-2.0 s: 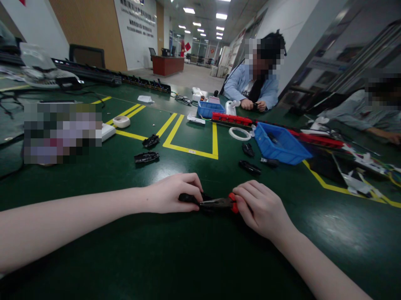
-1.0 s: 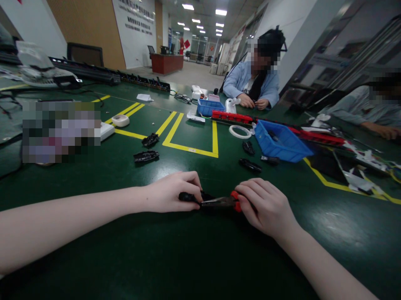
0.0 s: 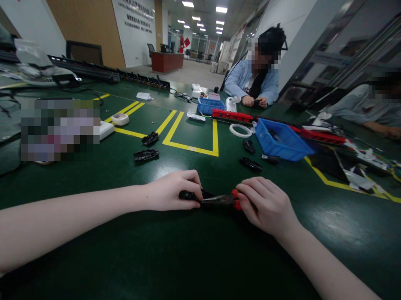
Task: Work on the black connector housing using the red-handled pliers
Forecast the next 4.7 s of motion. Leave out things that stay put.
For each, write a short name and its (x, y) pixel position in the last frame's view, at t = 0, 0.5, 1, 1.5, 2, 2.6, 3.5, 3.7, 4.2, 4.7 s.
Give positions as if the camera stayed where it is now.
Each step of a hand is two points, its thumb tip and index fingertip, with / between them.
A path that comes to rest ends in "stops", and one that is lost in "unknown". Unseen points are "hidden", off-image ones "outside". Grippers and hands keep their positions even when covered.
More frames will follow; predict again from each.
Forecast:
red-handled needle-nose pliers: (236, 199) (235, 199) (235, 199) (236, 199) (234, 199) (236, 199) (233, 199) (233, 199) (234, 196) (236, 187)
right hand: (239, 192)/(235, 192) (239, 191)/(235, 192) (240, 191)/(235, 192) (240, 192)/(236, 191) (238, 192)/(235, 191) (240, 191)/(235, 191) (236, 192)/(232, 193) (237, 192)/(232, 192) (233, 192)/(234, 189) (234, 183)/(234, 181)

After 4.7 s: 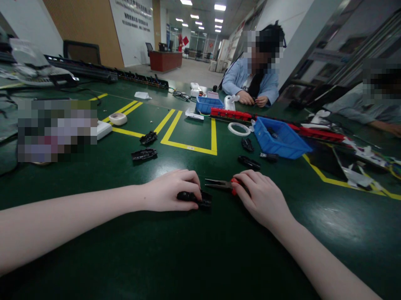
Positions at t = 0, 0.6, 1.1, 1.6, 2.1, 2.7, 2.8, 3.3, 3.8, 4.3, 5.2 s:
red-handled needle-nose pliers: (234, 186) (237, 186) (235, 183) (234, 186) (232, 189) (241, 193) (238, 197) (233, 199) stops
black connector housing: (194, 198) (194, 197) (197, 197) (196, 197) (197, 197) (195, 189) stops
left hand: (195, 205)/(200, 202) (196, 206)/(202, 200) (198, 205)/(201, 199) (197, 204)/(200, 198) (198, 205)/(200, 198) (196, 194)/(199, 193) stops
right hand: (233, 182)/(233, 180) (240, 197)/(241, 175) (240, 198)/(240, 170) (240, 202)/(244, 181) (237, 203)/(237, 182) (244, 201)/(245, 177) (242, 205)/(243, 180) (239, 207)/(239, 186) (239, 207)/(238, 186) (238, 206)/(239, 187) (236, 209)/(237, 190)

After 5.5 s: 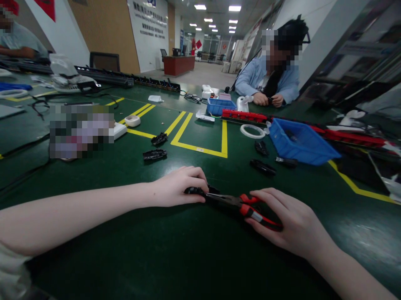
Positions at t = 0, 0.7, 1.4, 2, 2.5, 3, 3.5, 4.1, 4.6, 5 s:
left hand: (202, 200)/(206, 196) (202, 200)/(206, 195) (202, 200)/(206, 196) (209, 190)/(213, 188) unknown

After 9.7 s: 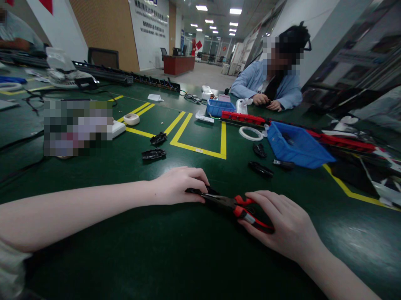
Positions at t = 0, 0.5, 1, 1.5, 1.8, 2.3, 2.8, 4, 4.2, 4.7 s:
red-handled needle-nose pliers: (239, 206) (245, 207) (240, 207) (242, 206) (245, 207) (241, 206) (246, 207) (244, 204) (244, 204) (253, 204)
right hand: (243, 217)/(244, 196) (249, 216)/(250, 197) (245, 217)/(247, 196) (248, 216)/(250, 197) (250, 217)/(252, 197) (244, 217)/(246, 196) (250, 217)/(252, 198) (248, 214)/(245, 194) (246, 212)/(248, 193) (254, 208)/(252, 194)

